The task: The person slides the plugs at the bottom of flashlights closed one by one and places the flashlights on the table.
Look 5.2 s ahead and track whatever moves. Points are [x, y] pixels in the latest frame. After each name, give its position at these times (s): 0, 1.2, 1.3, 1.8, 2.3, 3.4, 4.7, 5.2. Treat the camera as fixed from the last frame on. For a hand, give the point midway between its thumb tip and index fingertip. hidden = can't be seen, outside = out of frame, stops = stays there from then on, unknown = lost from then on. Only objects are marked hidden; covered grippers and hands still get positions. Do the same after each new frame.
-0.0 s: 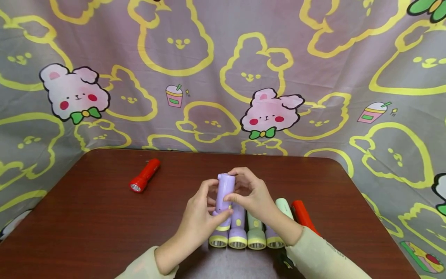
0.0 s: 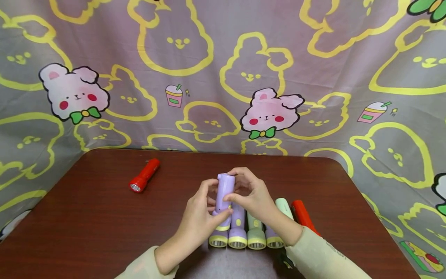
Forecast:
purple flashlight with yellow rim: [224, 202] [212, 204] [209, 203] [196, 202] [191, 205] [200, 218] stops
left hand: [225, 198] [213, 199] [211, 199] [196, 198] [192, 199] [201, 212] [204, 214] [200, 212]
right hand: [225, 187] [245, 194] [248, 196] [264, 211] [263, 220] stops

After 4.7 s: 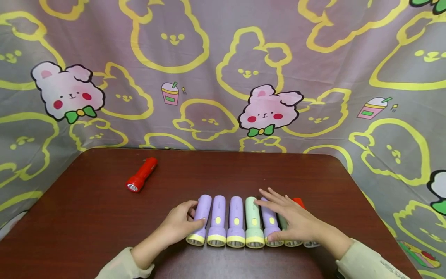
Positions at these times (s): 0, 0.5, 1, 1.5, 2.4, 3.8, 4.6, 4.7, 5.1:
left hand: [202, 214] [198, 212] [197, 213] [197, 213] [164, 193] [142, 167] [142, 175] stops

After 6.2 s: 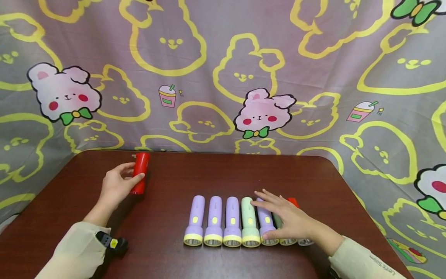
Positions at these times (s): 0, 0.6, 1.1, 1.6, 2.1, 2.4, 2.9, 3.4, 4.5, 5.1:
red flashlight: [140, 173] [147, 173] [162, 176] [173, 180] [182, 184] [188, 187] [198, 189] [206, 192] [219, 196] [218, 198]
left hand: [138, 169] [145, 170] [160, 171] [171, 176] [182, 179] [188, 182] [199, 185] [209, 188] [221, 192] [221, 194]

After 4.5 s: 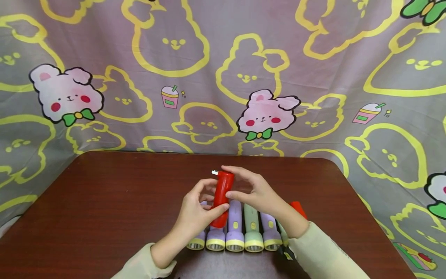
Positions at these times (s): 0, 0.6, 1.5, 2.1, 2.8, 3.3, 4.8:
red flashlight: [222, 199] [221, 201] [222, 203] [221, 201] [219, 203] [218, 203] [183, 204]
left hand: [224, 196] [224, 197] [224, 198] [223, 197] [222, 199] [219, 199] [185, 215]
right hand: [224, 183] [221, 184] [222, 187] [223, 186] [223, 187] [221, 189] [186, 188]

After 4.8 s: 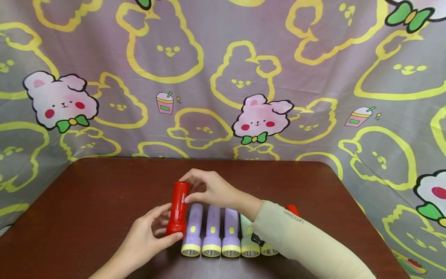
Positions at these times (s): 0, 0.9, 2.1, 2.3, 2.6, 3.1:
red flashlight: [178, 209] [174, 220] [176, 223] stops
left hand: [180, 220] [173, 230] [174, 225] stops
right hand: [181, 193] [175, 203] [178, 207] stops

